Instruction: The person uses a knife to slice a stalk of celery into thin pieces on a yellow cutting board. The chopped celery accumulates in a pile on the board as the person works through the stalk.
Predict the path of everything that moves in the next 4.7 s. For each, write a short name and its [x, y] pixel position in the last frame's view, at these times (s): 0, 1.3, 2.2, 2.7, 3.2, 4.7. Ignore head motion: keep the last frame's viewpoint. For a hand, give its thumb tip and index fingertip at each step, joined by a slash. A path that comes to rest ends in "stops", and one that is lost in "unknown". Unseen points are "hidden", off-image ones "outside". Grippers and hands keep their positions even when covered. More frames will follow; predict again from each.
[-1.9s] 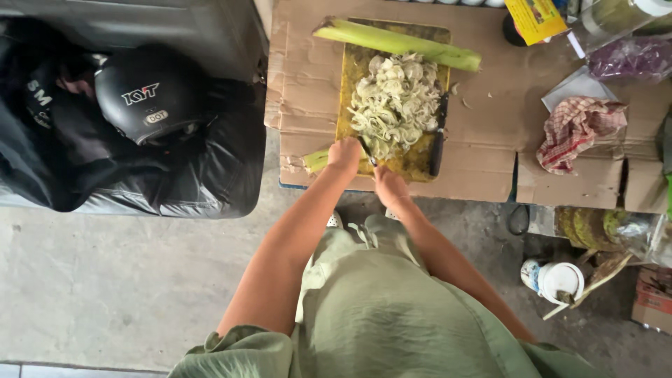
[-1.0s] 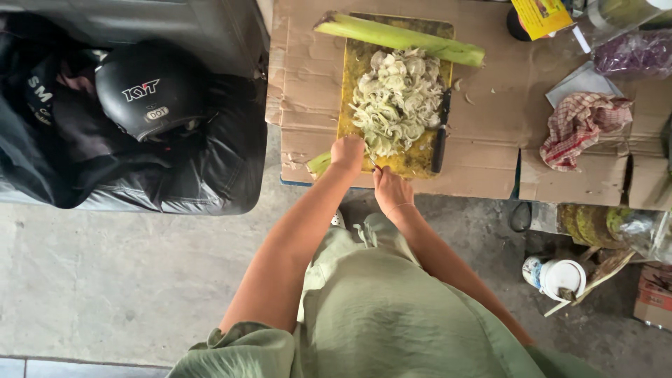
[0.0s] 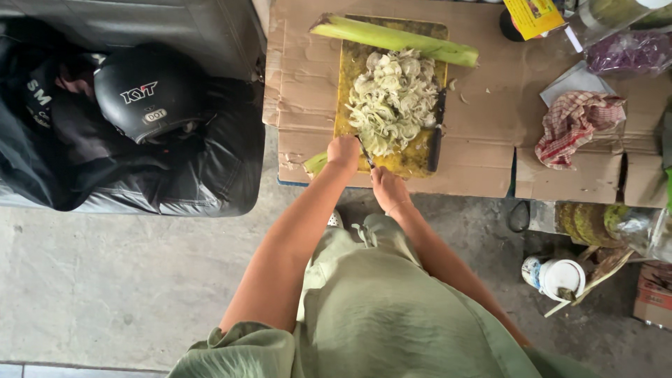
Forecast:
left hand: [350, 151]/[352, 150] [351, 147]/[353, 147] [353, 148]/[355, 148] [353, 148]/[356, 144] [360, 163]/[357, 132] [357, 149]/[357, 143]
right hand: [371, 174]/[375, 172] [383, 175]/[379, 184] [374, 170]/[380, 175] [379, 173]/[381, 179] [386, 163]/[383, 178] [375, 159]/[378, 168]

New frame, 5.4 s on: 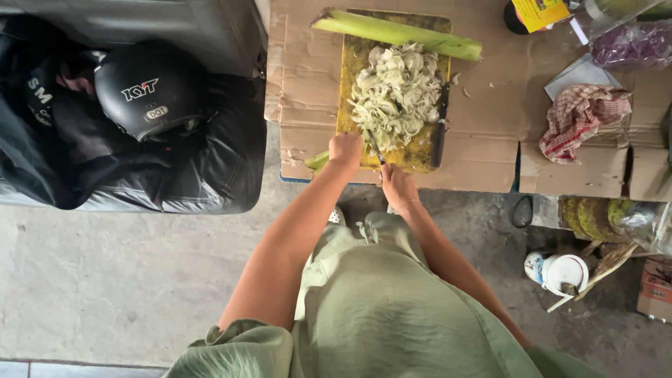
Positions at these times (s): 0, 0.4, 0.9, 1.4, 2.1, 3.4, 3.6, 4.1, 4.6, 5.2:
red-handled knife: [382, 162] [375, 163] [373, 163] [380, 170] [391, 160] [388, 158] [383, 169] [373, 167] [399, 146] [381, 170]
right hand: [382, 169]/[385, 173] [378, 167]/[383, 174] [375, 166]/[380, 173] [383, 172]/[386, 177] [394, 147]/[386, 165] [383, 165]/[386, 161] [380, 181]/[387, 179] [366, 175]/[374, 175] [390, 149]/[398, 143] [383, 187]/[386, 172]

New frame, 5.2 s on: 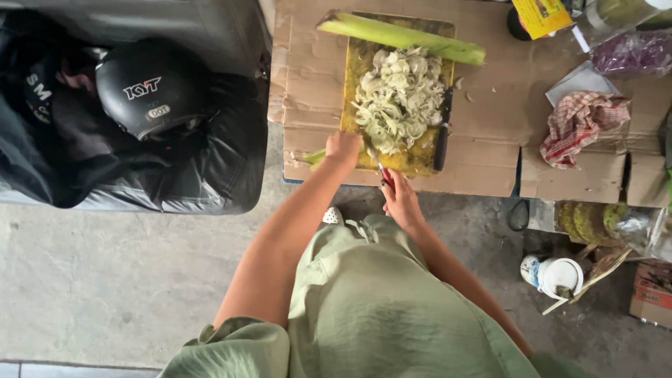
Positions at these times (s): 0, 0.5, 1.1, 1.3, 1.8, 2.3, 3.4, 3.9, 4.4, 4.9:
red-handled knife: [382, 171] [379, 166] [371, 160] [374, 166] [376, 166] [372, 165] [375, 167] [374, 166] [374, 160] [376, 166]
right hand: [384, 188]/[387, 173] [383, 180]/[384, 165] [373, 169]/[373, 155] [376, 173]/[375, 164] [381, 176]/[378, 166] [374, 173]/[374, 162] [380, 176]/[378, 165] [377, 171]/[376, 162] [377, 171]/[377, 162] [381, 175]/[378, 167]

